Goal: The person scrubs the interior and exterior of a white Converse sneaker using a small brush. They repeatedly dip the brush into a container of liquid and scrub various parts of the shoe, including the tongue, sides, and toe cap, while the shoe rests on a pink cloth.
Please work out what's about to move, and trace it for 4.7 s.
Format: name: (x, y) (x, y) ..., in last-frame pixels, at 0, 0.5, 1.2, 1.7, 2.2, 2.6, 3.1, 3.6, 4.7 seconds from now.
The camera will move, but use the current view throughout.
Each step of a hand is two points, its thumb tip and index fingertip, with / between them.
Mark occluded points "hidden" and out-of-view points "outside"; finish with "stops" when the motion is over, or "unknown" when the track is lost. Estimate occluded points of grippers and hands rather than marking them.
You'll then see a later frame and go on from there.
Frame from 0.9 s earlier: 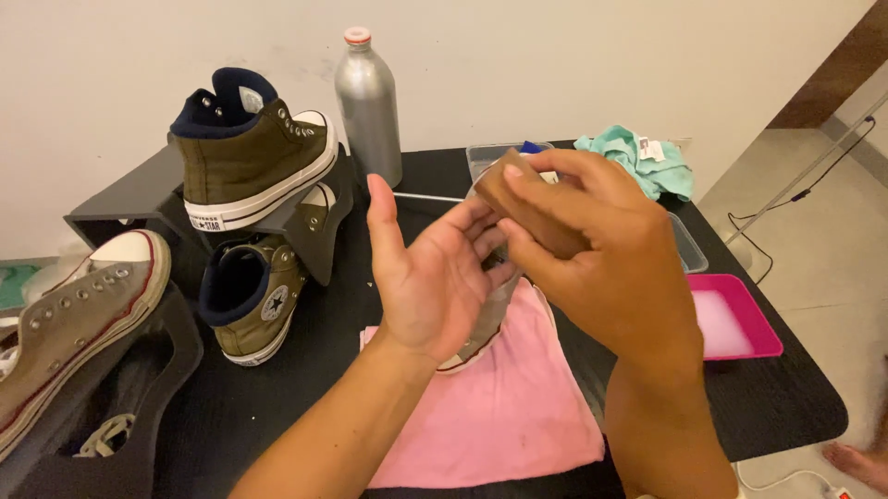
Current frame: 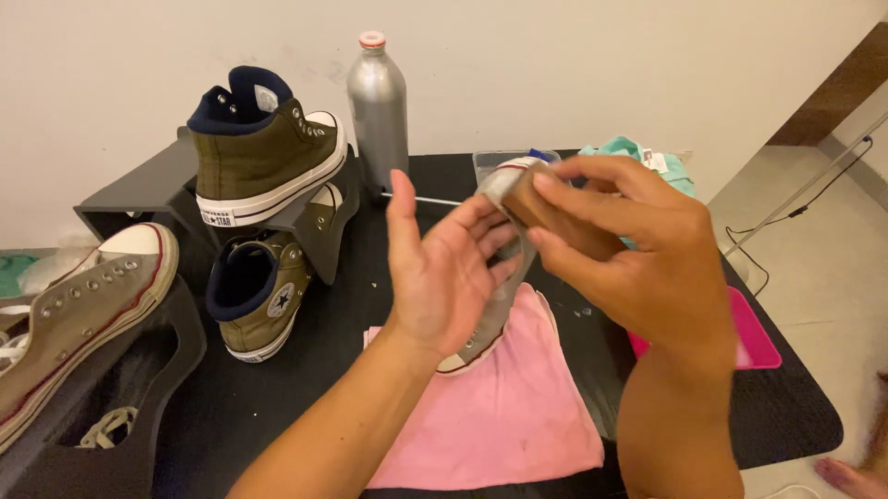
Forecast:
grey-white low-top Converse sneaker: (502, 277) (493, 276) (473, 272) (457, 259) (452, 258) (448, 258) (441, 258) (436, 251) (449, 375)
wooden scrub brush: (558, 212) (554, 226) (518, 224) (492, 230) (485, 217) (488, 247) (473, 245) (470, 226) (492, 296)
left hand: (393, 179)/(521, 193) (372, 174)/(507, 183) (385, 141)/(491, 177) (346, 140)/(464, 153) (331, 134)/(447, 156) (321, 137)/(448, 159) (324, 138)/(439, 151) (325, 135)/(437, 142) (378, 184)/(485, 231)
right hand: (539, 229)/(538, 187) (548, 251)/(545, 199) (505, 229)/(532, 172) (471, 237)/(494, 185) (467, 223)/(498, 168) (466, 268)/(486, 207) (453, 259)/(471, 200) (455, 270)/(470, 173) (496, 369)/(486, 234)

